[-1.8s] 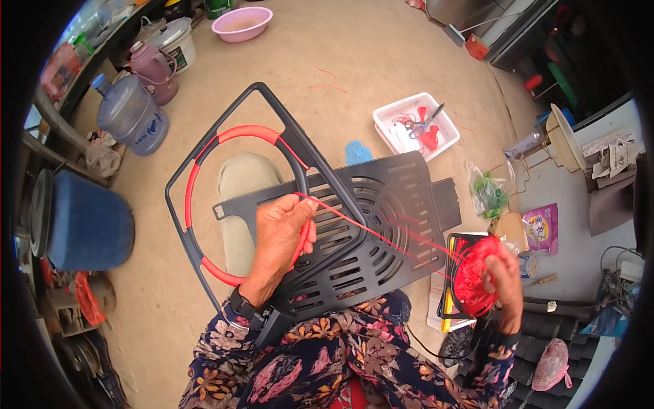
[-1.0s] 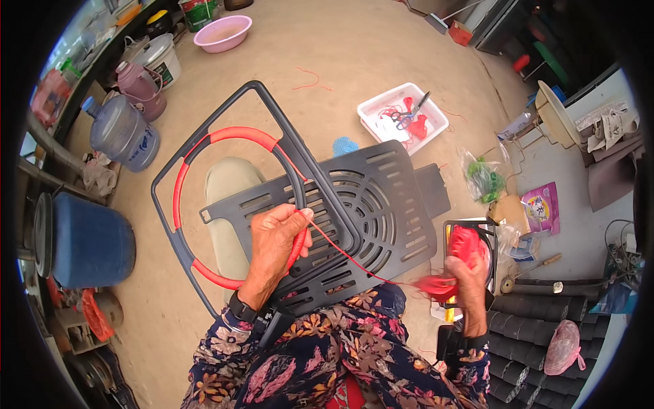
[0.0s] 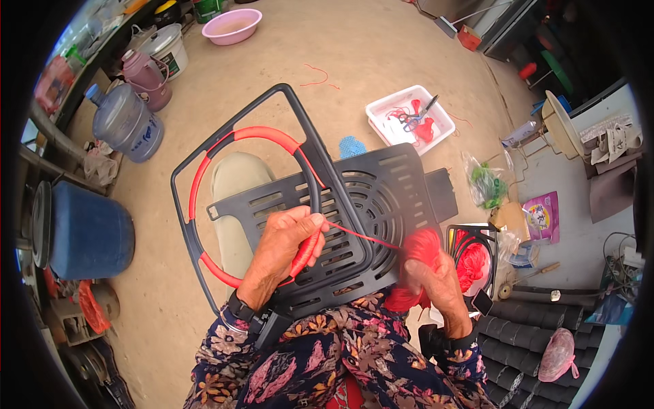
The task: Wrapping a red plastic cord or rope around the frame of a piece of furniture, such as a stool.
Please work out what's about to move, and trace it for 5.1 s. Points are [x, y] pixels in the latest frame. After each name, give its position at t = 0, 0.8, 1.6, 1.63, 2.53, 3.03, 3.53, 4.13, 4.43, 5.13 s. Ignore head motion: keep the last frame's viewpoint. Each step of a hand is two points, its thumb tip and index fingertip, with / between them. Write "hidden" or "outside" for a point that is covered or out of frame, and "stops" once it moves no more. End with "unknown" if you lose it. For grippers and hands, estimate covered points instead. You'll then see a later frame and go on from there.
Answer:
black plastic frame with red-wrapped ring: [262, 202] [274, 190] [255, 183] [256, 184] [242, 182] [245, 187] [251, 189] [250, 192] [249, 190] [253, 197]
bundle of red plastic cord: [417, 266] [379, 307] [358, 261] [358, 261] [363, 263] [339, 249] [348, 256] [348, 262] [337, 238] [316, 219]
left hand: [319, 212]/[324, 228] [344, 211]/[334, 232] [348, 222]/[329, 236] [348, 221]/[329, 235] [351, 229]/[334, 239] [341, 222]/[323, 235] [340, 226]/[323, 237] [346, 238]/[334, 244] [346, 237]/[327, 248] [341, 235]/[324, 245]
right hand: [412, 262]/[416, 263] [380, 321]/[374, 291] [358, 272]/[367, 246] [355, 275]/[363, 246] [360, 263]/[374, 249] [351, 251]/[355, 234] [365, 197]/[364, 208] [325, 218]/[330, 215] [326, 192]/[328, 193] [327, 177]/[330, 169]

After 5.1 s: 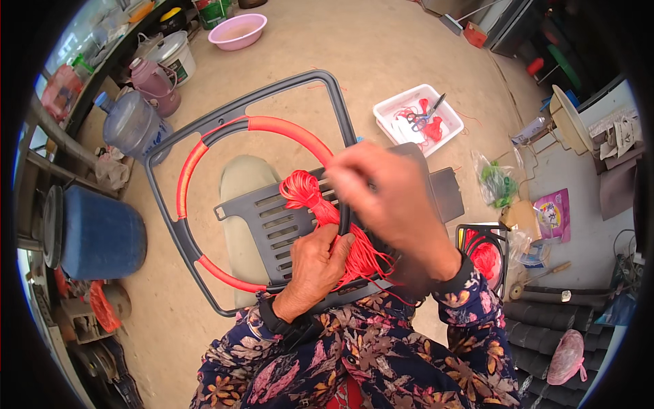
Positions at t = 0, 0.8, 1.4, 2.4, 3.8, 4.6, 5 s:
black plastic frame with red-wrapped ring: [266, 198] [278, 204] [267, 205] [276, 209] [281, 211] [266, 218] [273, 212]
bundle of red plastic cord: [329, 220] [325, 178] [493, 266] [403, 252] [421, 271] [399, 266] [447, 268]
left hand: [353, 236]/[336, 246] [355, 237]/[335, 248] [318, 196]/[318, 214] [337, 220]/[336, 231] [334, 218]/[345, 229] [330, 214]/[340, 230] [334, 220]/[335, 244]
right hand: [339, 178]/[342, 170] [317, 142]/[307, 132] [511, 241]/[503, 242] [384, 237]/[385, 216] [407, 268]/[411, 249] [377, 254]/[377, 259] [432, 266]/[436, 259]

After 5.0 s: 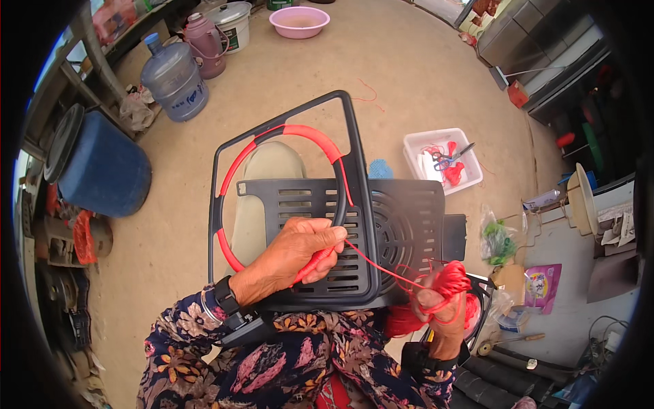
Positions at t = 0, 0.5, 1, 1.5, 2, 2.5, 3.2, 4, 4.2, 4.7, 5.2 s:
black plastic frame with red-wrapped ring: [288, 202] [295, 203] [291, 205] [293, 203] [278, 198] [267, 194] [260, 175] [272, 186] [266, 181] [272, 184] [270, 191]
bundle of red plastic cord: [431, 299] [447, 311] [434, 330] [417, 334] [358, 265] [358, 269] [359, 259] [354, 276] [350, 269] [353, 265] [356, 269]
left hand: [342, 226]/[336, 249] [356, 222]/[350, 241] [356, 230]/[350, 247] [358, 232]/[352, 249] [353, 236]/[336, 255] [349, 235]/[337, 251] [349, 226]/[334, 237] [352, 235]/[339, 252] [354, 237]/[333, 248] [355, 234]/[333, 244] [355, 229]/[337, 243]
right hand: [418, 293]/[424, 289] [451, 293]/[447, 294] [431, 337]/[438, 323] [415, 348]/[423, 328] [363, 254]/[385, 218] [372, 277]/[390, 242] [363, 256]/[372, 235] [362, 282]/[367, 263] [358, 269]/[365, 250] [362, 268]/[371, 242] outside

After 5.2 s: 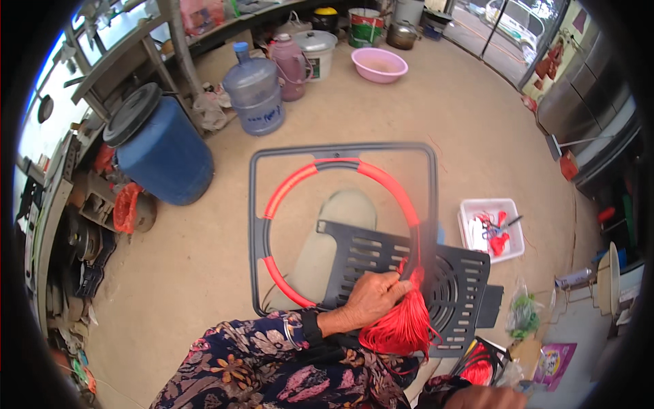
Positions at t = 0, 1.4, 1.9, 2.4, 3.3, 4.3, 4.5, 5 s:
left hand: [411, 284]/[390, 293] [406, 276]/[395, 293] [399, 279]/[388, 294] [402, 279]/[391, 293] [404, 279]/[394, 295] [406, 279]/[395, 294] stops

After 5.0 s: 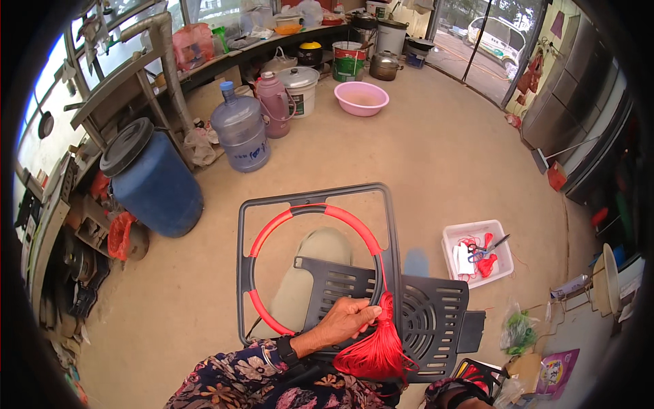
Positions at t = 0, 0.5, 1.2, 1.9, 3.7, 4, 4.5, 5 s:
black plastic frame with red-wrapped ring: [317, 266] [310, 267] [319, 268] [318, 271] [332, 274] [357, 277] [369, 287] [361, 284]
bundle of red plastic cord: [378, 344] [372, 344] [372, 343] [372, 345] [375, 345] [372, 350] [365, 365] [439, 324]
left hand: [378, 307]/[368, 323] [372, 308]/[364, 323] [369, 305]/[364, 319] [368, 308]/[362, 321] [366, 306]/[356, 318] [380, 325]/[366, 334] [380, 339]/[362, 346] [383, 330]/[367, 345]

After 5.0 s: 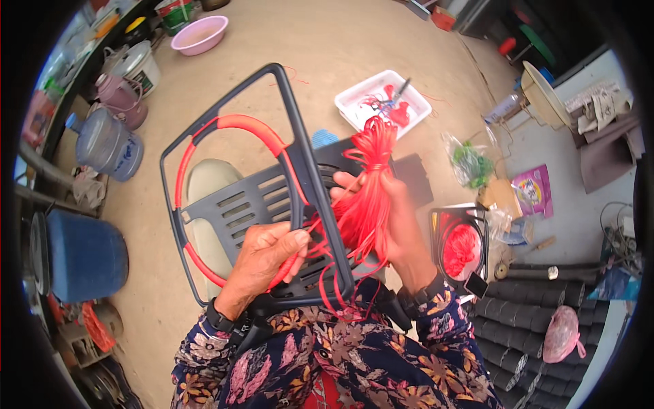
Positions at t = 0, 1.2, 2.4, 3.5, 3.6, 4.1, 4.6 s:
black plastic frame with red-wrapped ring: [247, 196] [225, 204] [234, 213] [221, 211] [220, 210] [197, 197] [204, 195]
bundle of red plastic cord: [368, 189] [377, 177] [264, 187] [481, 276] [471, 271] [334, 253] [325, 247]
left hand: [304, 231]/[302, 256] [283, 225]/[285, 251] [311, 221]/[311, 242] [277, 206]/[294, 217] [279, 211]/[289, 228] [295, 211]/[287, 235] [309, 210]/[295, 223]
right hand: [380, 176]/[356, 173] [384, 147]/[367, 153] [263, 192]/[261, 170] [498, 251]/[492, 256] [489, 241]/[480, 247] [336, 270]/[343, 242] [317, 233]/[327, 217]

